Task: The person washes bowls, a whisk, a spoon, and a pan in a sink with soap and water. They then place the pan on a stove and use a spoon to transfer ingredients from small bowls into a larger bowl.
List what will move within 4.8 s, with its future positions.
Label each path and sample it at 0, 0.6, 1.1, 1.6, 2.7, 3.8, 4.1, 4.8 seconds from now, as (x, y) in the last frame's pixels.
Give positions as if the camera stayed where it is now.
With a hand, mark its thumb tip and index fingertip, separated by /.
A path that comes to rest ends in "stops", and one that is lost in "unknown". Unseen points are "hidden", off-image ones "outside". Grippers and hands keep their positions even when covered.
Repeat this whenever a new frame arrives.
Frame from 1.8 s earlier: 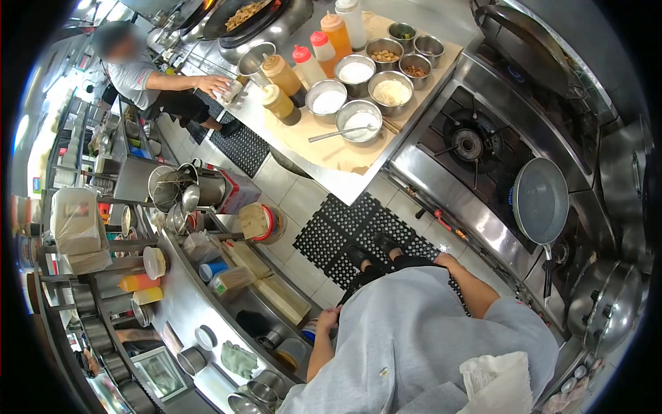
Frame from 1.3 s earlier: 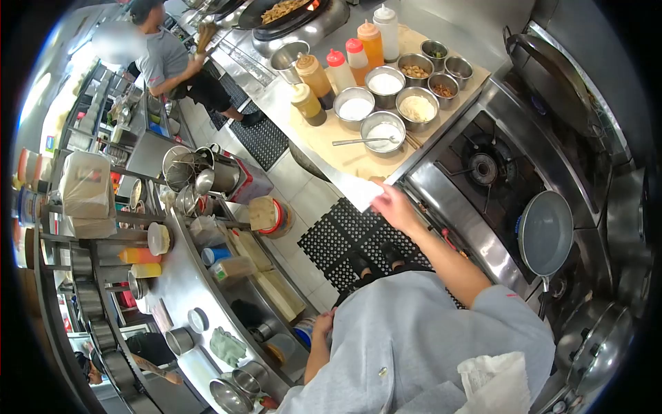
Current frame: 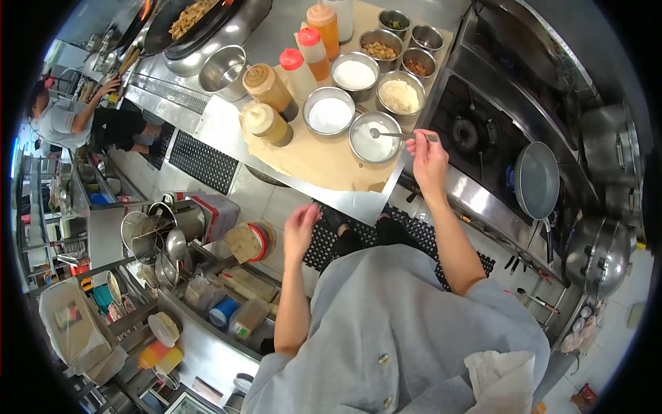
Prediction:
long metal spoon: (402, 136) (403, 145) (455, 160) (500, 176) (535, 207) (423, 103) (428, 102) (423, 106)
steel bowl of white seasoning: (375, 138) (383, 142) (447, 153) (490, 158) (483, 174) (371, 170) (365, 167) (363, 167)
left hand: (312, 208)/(316, 207) (364, 151)/(362, 156) (430, 158)/(426, 162) (479, 156)/(473, 160) (473, 170)/(467, 172) (349, 179)/(348, 186) (341, 176)/(342, 183) (340, 175)/(342, 181)
right hand: (420, 136)/(416, 135) (428, 140)/(420, 141) (502, 163)/(491, 163) (542, 189)/(533, 185) (557, 228)/(553, 222) (446, 98)/(444, 96) stops

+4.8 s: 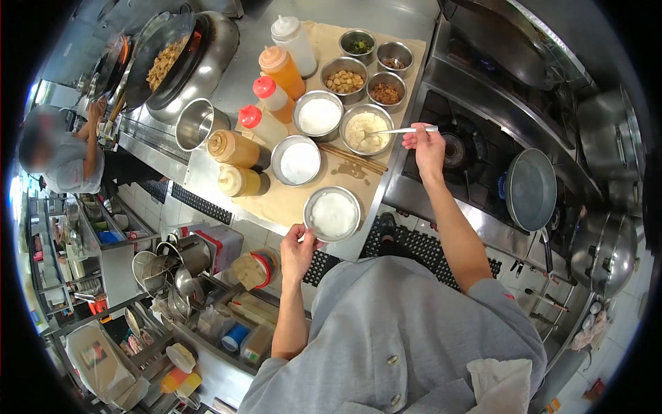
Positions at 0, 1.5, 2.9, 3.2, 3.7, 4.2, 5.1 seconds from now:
long metal spoon: (398, 131) (568, 217) (357, 113) (344, 102) (354, 100) (466, 159) (482, 213)
steel bowl of white seasoning: (333, 214) (366, 212) (343, 179) stops
left hand: (310, 227)/(314, 231) (345, 223)/(345, 226) (318, 197)/(324, 199) (299, 217)/(303, 217) (306, 219)/(295, 208) (312, 221)/(300, 207) (320, 224)/(307, 209)
right hand: (419, 125)/(412, 127) (575, 229)/(573, 224) (373, 111)/(370, 107) (357, 97)/(356, 95) (373, 95)/(370, 91) (501, 146)/(491, 146) (490, 210)/(488, 210)

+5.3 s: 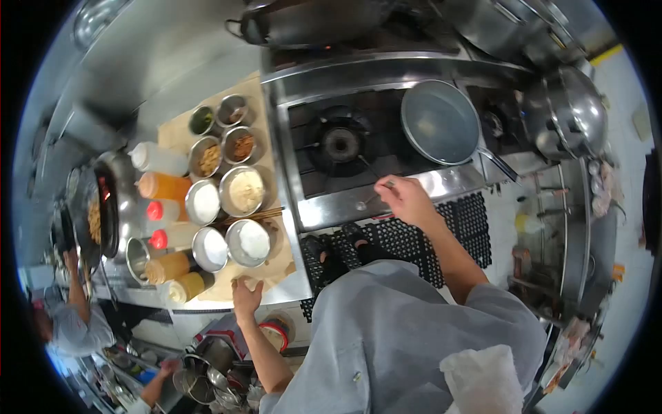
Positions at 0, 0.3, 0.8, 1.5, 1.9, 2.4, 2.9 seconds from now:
long metal spoon: (375, 195) (353, 192) (337, 190) (356, 192) (381, 192) (382, 194) (372, 198)
right hand: (380, 189)/(380, 188) (370, 177)/(367, 178) (351, 177)/(349, 176) (372, 179)/(370, 178) (390, 185)/(390, 184) (392, 187)/(391, 185) (388, 185)/(386, 184)

